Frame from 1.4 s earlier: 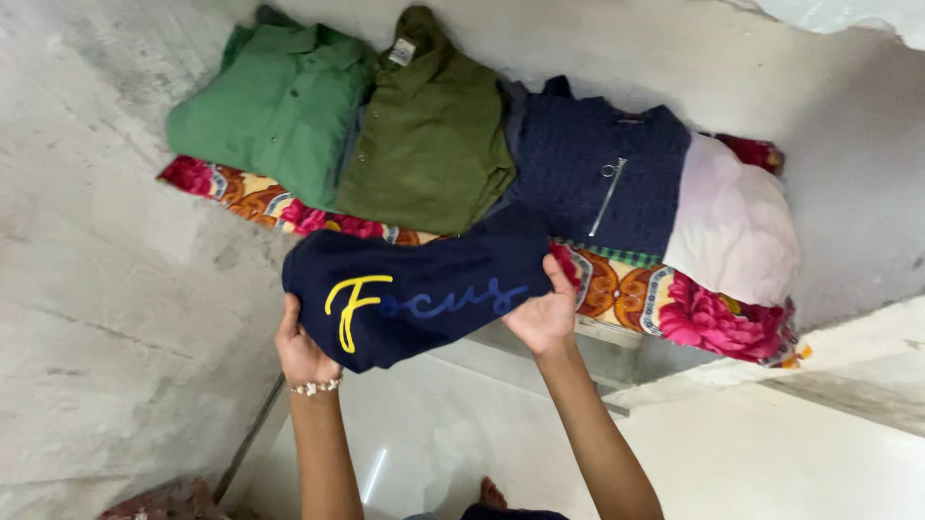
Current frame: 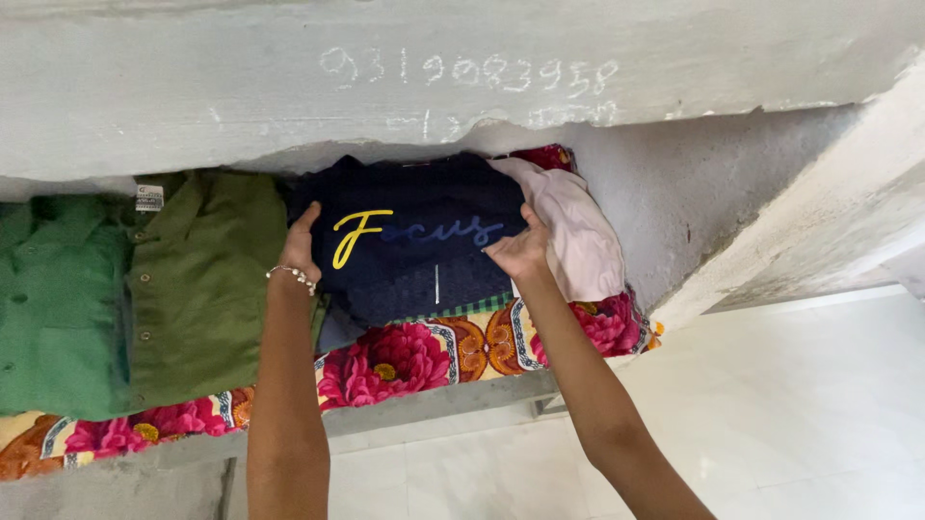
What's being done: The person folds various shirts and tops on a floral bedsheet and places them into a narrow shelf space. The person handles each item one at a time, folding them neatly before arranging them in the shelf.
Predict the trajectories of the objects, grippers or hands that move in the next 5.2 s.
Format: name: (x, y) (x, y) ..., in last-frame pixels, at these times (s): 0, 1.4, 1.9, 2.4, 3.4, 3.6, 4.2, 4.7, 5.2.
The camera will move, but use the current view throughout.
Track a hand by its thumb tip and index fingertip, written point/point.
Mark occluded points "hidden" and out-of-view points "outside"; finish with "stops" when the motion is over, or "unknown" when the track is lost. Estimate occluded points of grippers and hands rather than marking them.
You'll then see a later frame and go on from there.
navy T-shirt with Focus lettering: (419, 228) (411, 214) (387, 211) (387, 211) hidden hidden hidden hidden hidden
left hand: (319, 204)/(327, 215) (398, 256)/(350, 222) (300, 406)/(217, 395) outside outside outside outside outside outside
right hand: (521, 201)/(494, 194) (435, 258)/(452, 214) (324, 380)/(320, 328) outside outside outside outside outside outside

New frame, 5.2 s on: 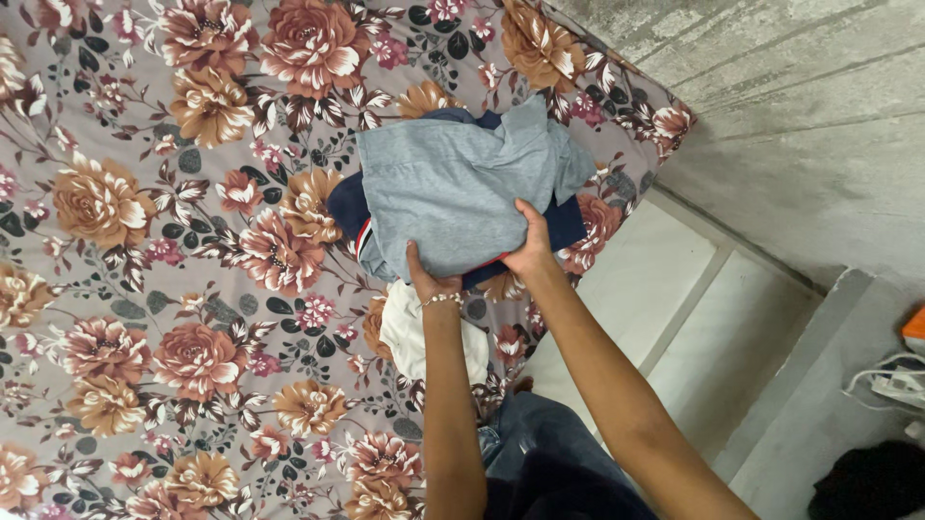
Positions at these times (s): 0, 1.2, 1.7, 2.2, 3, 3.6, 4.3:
grey T-shirt with red hem: (460, 191) (455, 200) (461, 206) (459, 206) (466, 215) (466, 217) (474, 213)
left hand: (413, 244)/(422, 236) (406, 255)/(409, 237) (393, 264)/(408, 244) (382, 266)/(400, 240) (389, 279)/(408, 257) (396, 278)/(412, 264) (428, 279)/(379, 284)
right hand: (518, 200)/(498, 200) (531, 201)/(509, 196) (527, 220)/(509, 210) (527, 215)/(511, 203) (545, 226)/(537, 231) (551, 233)/(553, 236) (548, 256)/(587, 246)

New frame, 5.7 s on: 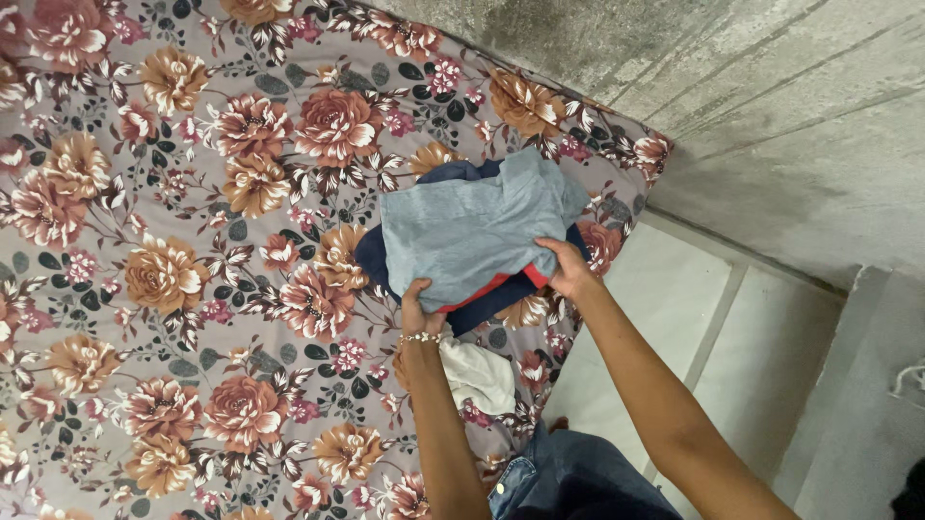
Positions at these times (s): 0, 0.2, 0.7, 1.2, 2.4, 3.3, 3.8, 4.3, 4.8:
grey T-shirt with red hem: (477, 234) (475, 213) (465, 199) (474, 204) (480, 207) (491, 218) (507, 290) (481, 238) (479, 238)
left hand: (428, 280)/(432, 266) (420, 253)/(424, 250) (433, 249)/(417, 222) (403, 222)/(397, 218) (420, 250)/(404, 255) (380, 281)/(382, 263) (356, 292)/(351, 276) (371, 205)/(363, 206) (371, 210)/(365, 212)
right hand: (539, 239)/(532, 234) (539, 213)/(536, 208) (525, 201)/(527, 181) (543, 190)/(551, 184) (595, 198)/(583, 184) (627, 217)/(609, 200) (683, 216)/(672, 201) (569, 151)/(570, 140) (571, 152)/(567, 141)

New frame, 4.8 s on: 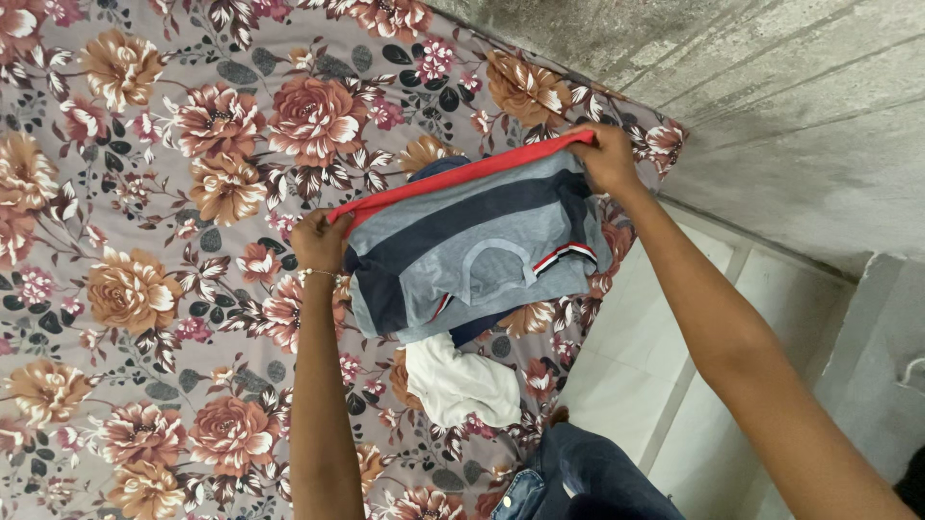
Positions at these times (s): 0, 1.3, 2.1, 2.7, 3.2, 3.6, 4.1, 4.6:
grey T-shirt with red hem: (470, 243) (473, 238) (486, 278) (502, 304) (650, 365) outside outside hidden
left hand: (349, 215)/(343, 216) (348, 222)/(338, 219) (383, 344)/(389, 317) (368, 361)/(394, 300) (430, 410)/(475, 326) (658, 444)/(763, 377) outside unknown
right hand: (568, 148)/(564, 135) (584, 154)/(575, 138) (609, 257)/(592, 243) (670, 299)/(601, 255) (911, 413)/(832, 341) outside outside unknown

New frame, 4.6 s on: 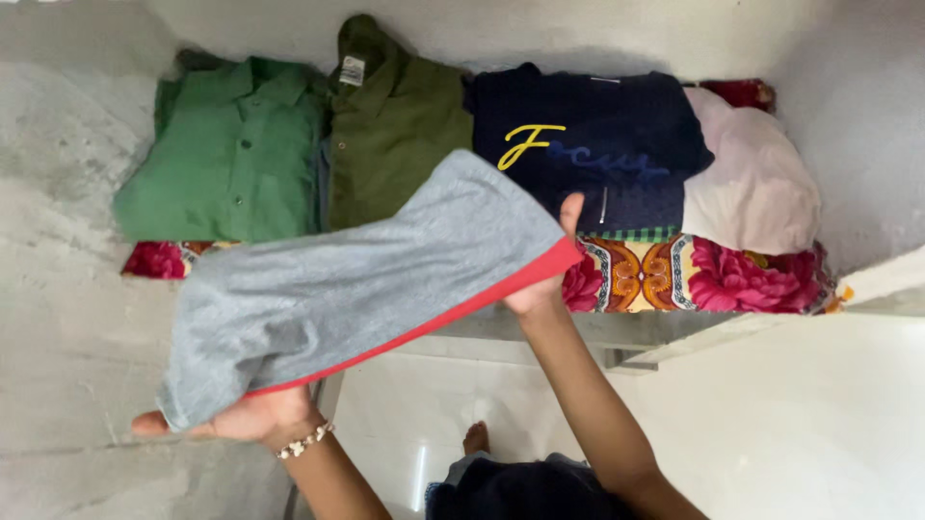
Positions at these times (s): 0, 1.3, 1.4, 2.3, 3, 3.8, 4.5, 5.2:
grey T-shirt with red hem: (369, 296) (567, 138) (563, 130) (488, 138) (479, 139) stops
left hand: (139, 426)/(194, 286) outside (359, 14)/outside (401, 157)/(400, 153) (424, 168)/(372, 137) (428, 186)/(386, 151) (408, 229)/(370, 185) (256, 517)/outside

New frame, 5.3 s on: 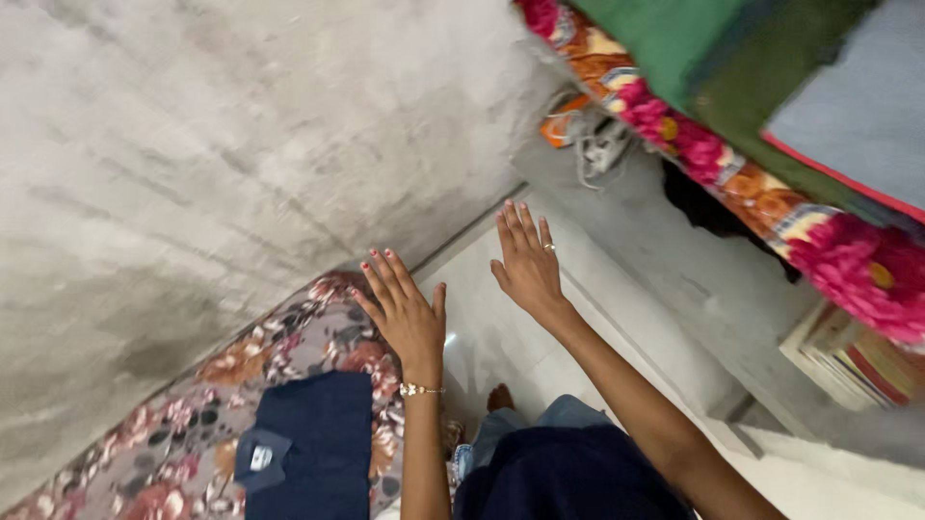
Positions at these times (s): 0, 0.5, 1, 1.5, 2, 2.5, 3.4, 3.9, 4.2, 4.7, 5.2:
navy collared button shirt: (311, 451) (311, 451) (311, 451) (285, 451) (266, 460) (290, 437) (293, 438) (301, 440) (301, 438) (307, 443) (296, 436)
left hand: (444, 284)/(387, 253) (319, 379)/(253, 381) (302, 429)/(243, 431) (319, 403)/(269, 396) (265, 406)/(262, 405) (293, 464)/(316, 449) outside/(229, 505) (216, 511)/(223, 492) (229, 517)/(225, 499) outside/(218, 505) outside/(196, 505)
right hand: (494, 265)/(503, 215) (353, 349)/(331, 309) (312, 398)/(289, 366) (305, 386)/(307, 370) (296, 361)/(294, 379) (285, 381)/(281, 391) (283, 367)/(271, 378) (276, 379)/(269, 390) (281, 375)/(273, 384) (282, 376)/(270, 386) (282, 368)/(265, 375)

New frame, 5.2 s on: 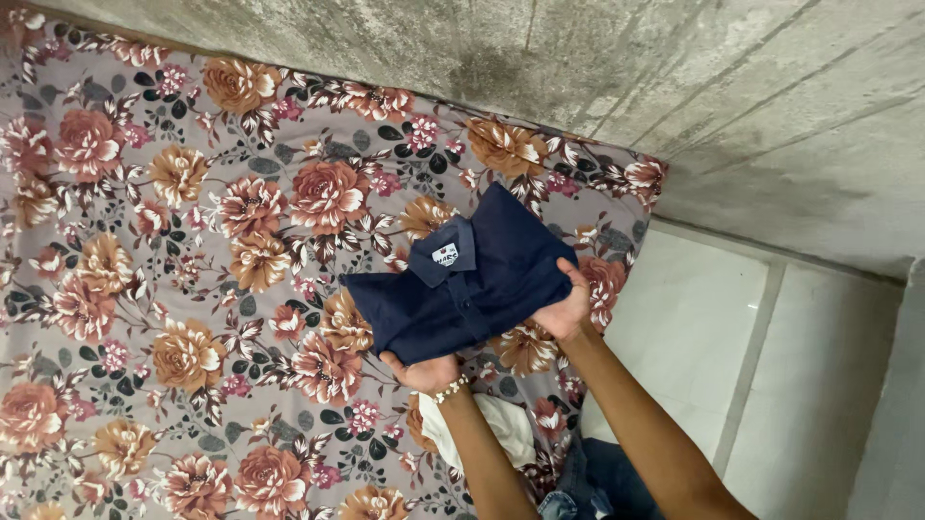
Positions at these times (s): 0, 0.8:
navy collared button shirt: (462, 286) (770, 347)
left hand: (381, 355)/(391, 315) (584, 379)/(616, 321)
right hand: (561, 263)/(529, 248) outside

